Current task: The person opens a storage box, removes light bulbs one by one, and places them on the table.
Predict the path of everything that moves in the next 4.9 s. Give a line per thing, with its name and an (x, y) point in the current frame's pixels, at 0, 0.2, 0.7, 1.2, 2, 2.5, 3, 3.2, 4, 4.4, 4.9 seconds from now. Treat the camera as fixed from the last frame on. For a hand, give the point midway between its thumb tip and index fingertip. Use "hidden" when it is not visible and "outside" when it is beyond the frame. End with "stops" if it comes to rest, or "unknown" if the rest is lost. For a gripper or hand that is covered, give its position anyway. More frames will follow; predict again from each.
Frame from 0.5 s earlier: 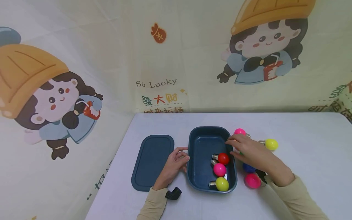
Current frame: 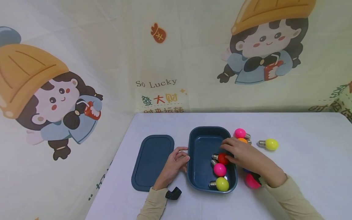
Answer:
red light bulb: (222, 159) (222, 159) (221, 158) (219, 158) (220, 157) (224, 158) (231, 156) (235, 155) (258, 152) (265, 153) (271, 155)
right hand: (225, 155) (223, 157) (221, 160) (220, 161) (221, 161) (225, 162) (234, 162) (237, 162) (259, 158) (265, 160) (271, 163)

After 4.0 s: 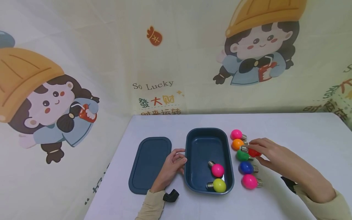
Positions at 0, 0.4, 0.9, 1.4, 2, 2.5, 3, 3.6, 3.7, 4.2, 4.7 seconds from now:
red light bulb: (252, 152) (260, 153) (265, 155) (265, 156) (267, 157) (266, 157) (267, 156) stops
right hand: (254, 158) (260, 160) (267, 162) (267, 164) (268, 164) (265, 162) (254, 160) (240, 160) (237, 161) (227, 163) (219, 168)

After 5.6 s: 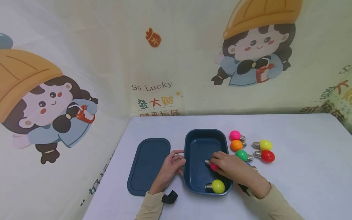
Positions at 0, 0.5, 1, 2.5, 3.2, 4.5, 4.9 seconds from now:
pink light bulb: (213, 166) (212, 164) (213, 164) (234, 156) (247, 158) (265, 166) (265, 166)
right hand: (213, 170) (211, 169) (212, 168) (235, 165) (249, 166) (266, 177) (267, 177)

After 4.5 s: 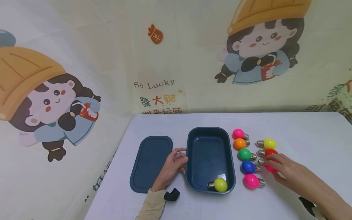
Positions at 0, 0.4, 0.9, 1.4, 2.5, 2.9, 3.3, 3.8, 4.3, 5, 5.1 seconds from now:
right hand: (271, 177) (271, 177) (272, 176) (264, 170) (231, 166) (223, 172) (218, 176) (216, 181) (217, 185) (215, 190) (215, 190)

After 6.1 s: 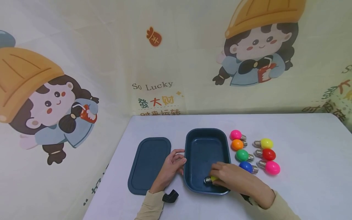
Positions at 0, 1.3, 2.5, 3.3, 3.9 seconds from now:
yellow light bulb: (215, 180) (228, 170) (258, 172) (270, 176) (272, 179)
right hand: (212, 185) (228, 178) (256, 181) (268, 184) (269, 187)

